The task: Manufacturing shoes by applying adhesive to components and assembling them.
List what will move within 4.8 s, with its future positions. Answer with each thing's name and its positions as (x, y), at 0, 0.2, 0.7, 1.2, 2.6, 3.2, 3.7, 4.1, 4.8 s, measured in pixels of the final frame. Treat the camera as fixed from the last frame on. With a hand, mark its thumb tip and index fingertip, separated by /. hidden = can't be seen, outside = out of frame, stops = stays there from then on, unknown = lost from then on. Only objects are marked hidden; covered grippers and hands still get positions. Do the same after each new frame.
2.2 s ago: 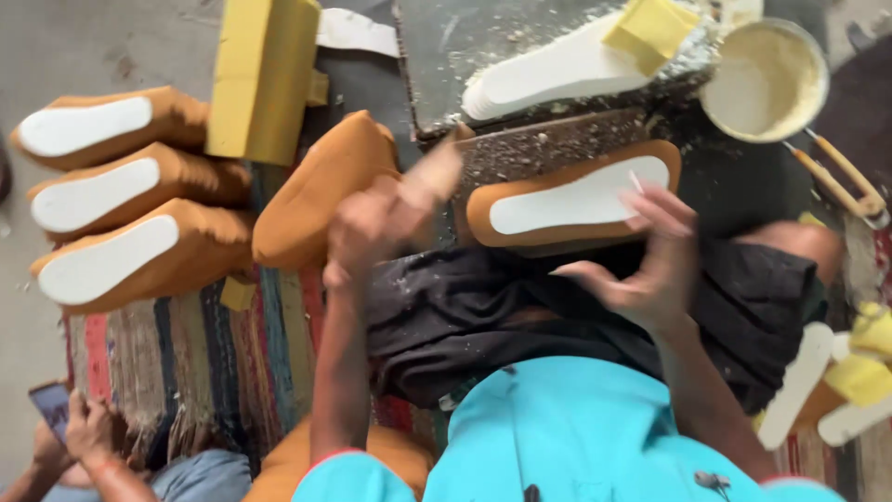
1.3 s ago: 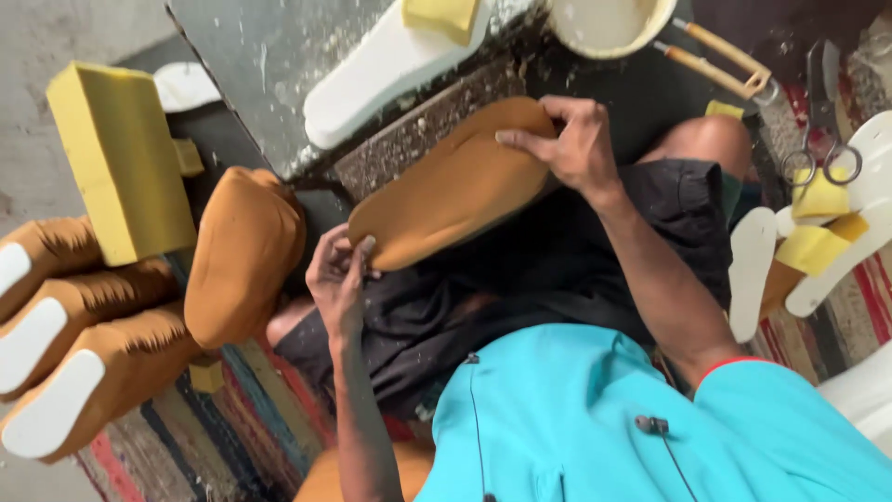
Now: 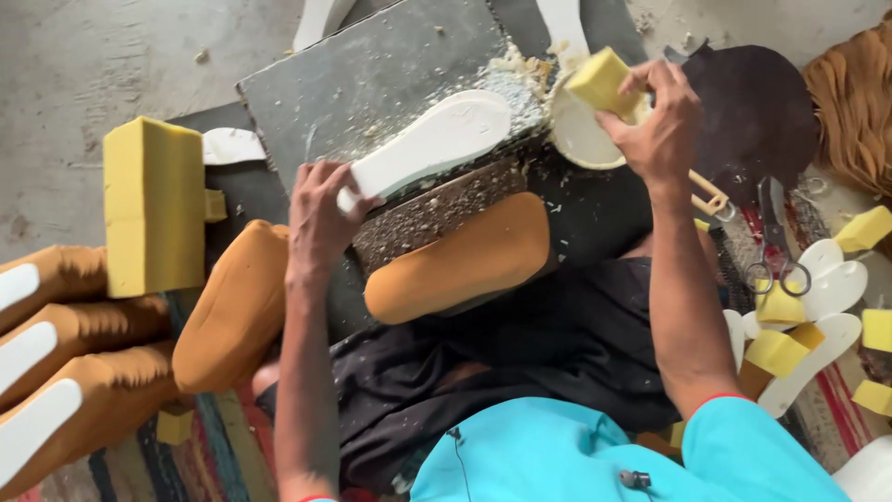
yellow glue sponge: (604, 81) (577, 128) (476, 91) (387, 132) (554, 77) (476, 109) stops
white foam insole: (429, 144) (429, 144) (429, 144) (429, 144) (429, 144) (402, 276) (483, 267) (470, 260) (467, 258)
left hand: (373, 204)/(353, 190) (370, 202)/(351, 189) (370, 212)/(354, 182) (354, 212)/(361, 199) (356, 212)/(355, 201) (291, 321)/(287, 315) (396, 309)/(390, 303) (393, 298)/(370, 283) (401, 292)/(377, 279)
right hand: (596, 112)/(616, 90) (592, 137)/(598, 120) (476, 134)/(483, 105) (421, 161)/(400, 137) (543, 105)/(559, 74) (492, 212)/(488, 186) (567, 219)/(561, 216) (524, 215)/(540, 198) (531, 262)/(483, 239)

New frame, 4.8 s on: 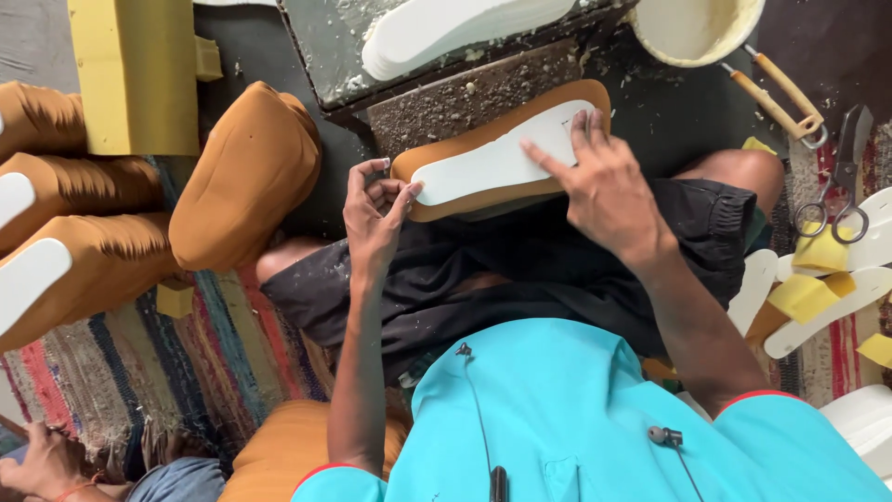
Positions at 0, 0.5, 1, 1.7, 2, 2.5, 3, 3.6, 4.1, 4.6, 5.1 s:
brown fabric sole piece: (240, 177) (240, 177) (240, 177) (232, 163) (364, 201) (539, 214) (531, 144) (515, 156) stops
left hand: (415, 185)/(388, 165) (429, 187)/(421, 148) (208, 133)/(196, 120) (211, 139)/(201, 112) (329, 194)/(333, 158) (422, 226)/(424, 196) (407, 184)/(401, 167) (359, 119)/(345, 99) (404, 64)/(380, 35) (395, 78)/(375, 33) (370, 66)/(386, 48)
right hand: (577, 174)/(530, 136) (568, 191)/(519, 141) (604, 188)/(611, 174) (518, 225)/(545, 182) (492, 255)/(522, 196) (589, 146)/(613, 127) (578, 107)/(613, 69) (631, 54)/(651, 56) outside (694, 3)/outside outside

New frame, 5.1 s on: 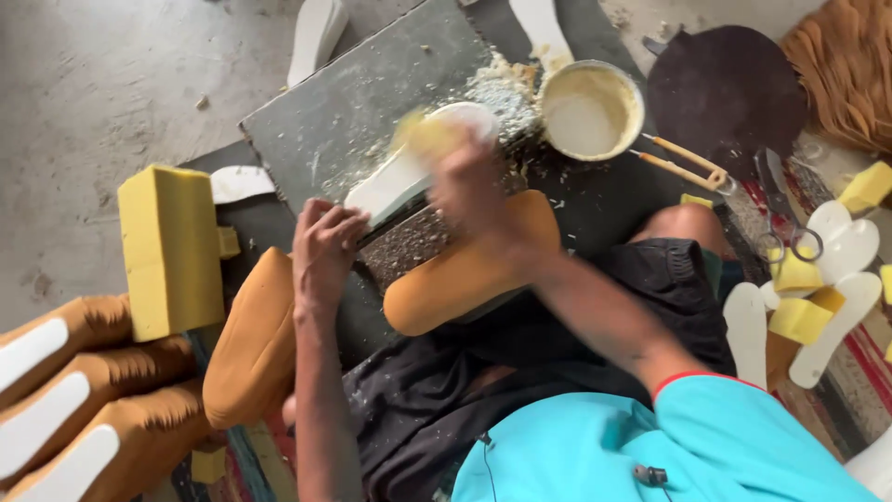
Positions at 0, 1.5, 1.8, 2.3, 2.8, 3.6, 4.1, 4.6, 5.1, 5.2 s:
yellow glue sponge: (426, 135) (467, 146) (439, 114) (430, 113) (456, 143) (456, 143) hidden hidden hidden hidden
white foam insole: (401, 176) (401, 176) (401, 176) (337, 217) (428, 288) (474, 268) (471, 266) (472, 262) (484, 265) (484, 265)
left hand: (358, 230)/(368, 216) (364, 224)/(368, 206) (363, 229)/(364, 219) (273, 285)/(257, 272) (342, 344)/(336, 331) (404, 307)/(378, 292) (412, 302)/(387, 287) (417, 301)/(387, 275) (303, 380)/(307, 376) (311, 379)/(303, 378)
right hand: (454, 149)/(455, 139) (485, 172)/(473, 156) (453, 121)/(450, 98) (444, 142)/(442, 95) (499, 243)/(494, 220) (529, 221)/(547, 197) (541, 266)/(480, 245) (535, 281)/(477, 255) (641, 225)/(636, 223) (625, 229)/(625, 229)

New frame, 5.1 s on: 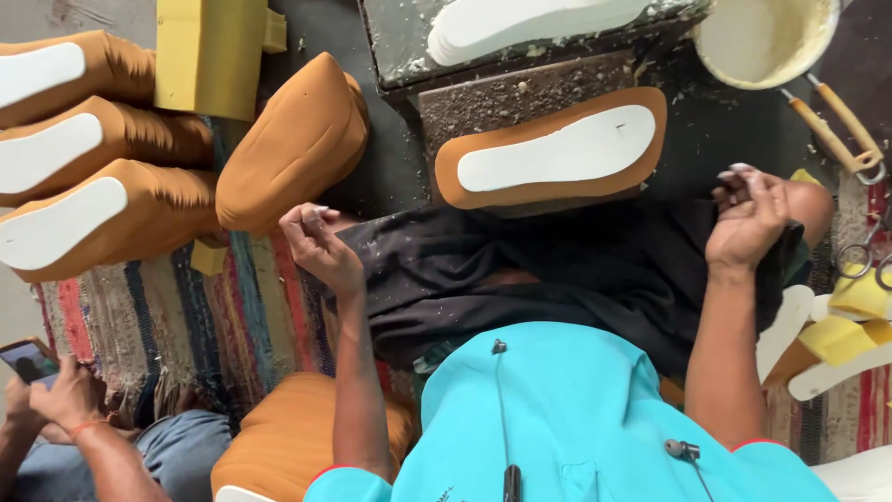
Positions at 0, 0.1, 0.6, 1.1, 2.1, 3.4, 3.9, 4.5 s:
left hand: (323, 208)/(328, 205) (331, 211)/(321, 207) (349, 216)/(326, 206) (336, 261)/(321, 261) (308, 296)/(280, 291) (381, 219)/(374, 208) (452, 234)/(436, 209) (389, 213)/(385, 202)
right hand: (753, 174)/(747, 170) (727, 174)/(725, 174) (659, 210)/(673, 210) (644, 274)/(660, 257) (733, 261)/(738, 246) (600, 310)/(578, 303) (645, 185)/(646, 173) (578, 267)/(570, 260)

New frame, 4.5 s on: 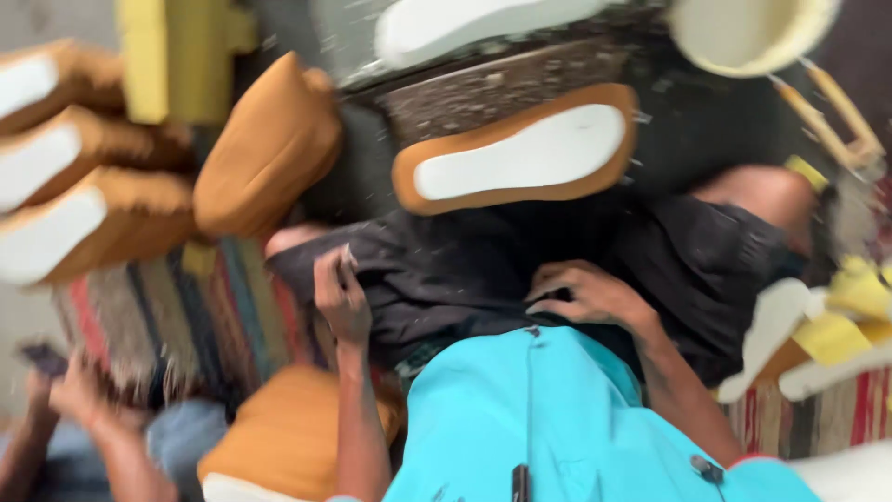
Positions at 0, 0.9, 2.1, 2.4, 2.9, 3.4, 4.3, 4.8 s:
white foam insole: (521, 156) (521, 156) (521, 156) (521, 156) (521, 156) (521, 156) (521, 156) (508, 112)
brown fabric sole piece: (261, 146) (261, 146) (465, 233) (487, 254) (411, 205) (230, 151) stops
stack of brown fabric soles with white insoles: (516, 155) (516, 155) (516, 155) (516, 155) (516, 155) (516, 155) (516, 155) (507, 120)
left hand: (344, 255)/(338, 246) (326, 120)/(290, 101) (358, 201)/(345, 162) (386, 282)/(411, 235) (276, 203)/(276, 192) (407, 219)/(402, 153) (455, 239)/(508, 172) (398, 147)/(394, 135)
right hand: (537, 309)/(531, 299) (481, 290)/(465, 289) (443, 256)/(469, 198) (553, 212)/(550, 202) (507, 187)/(519, 160) (530, 155)/(567, 78) (533, 162)/(538, 102) (629, 98)/(611, 103)

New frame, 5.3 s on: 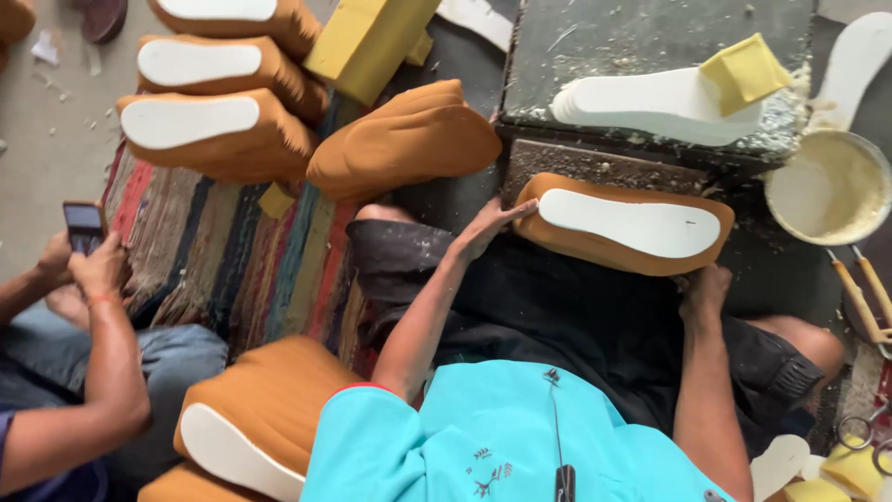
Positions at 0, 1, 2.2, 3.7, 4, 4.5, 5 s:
white foam insole: (629, 223) (622, 225) (285, 307) (292, 329) stops
stack of brown fabric soles with white insoles: (623, 229) (618, 231) (287, 300) (311, 342) stops
left hand: (535, 205)/(533, 201) (537, 208)/(539, 195) (148, 227)/(177, 229) unknown
right hand: (698, 256)/(687, 254) (680, 249)/(674, 252) (392, 291)/(383, 285) (615, 290)/(611, 279) (550, 349)/(540, 345) (613, 317)/(623, 310) (657, 323)/(668, 318)

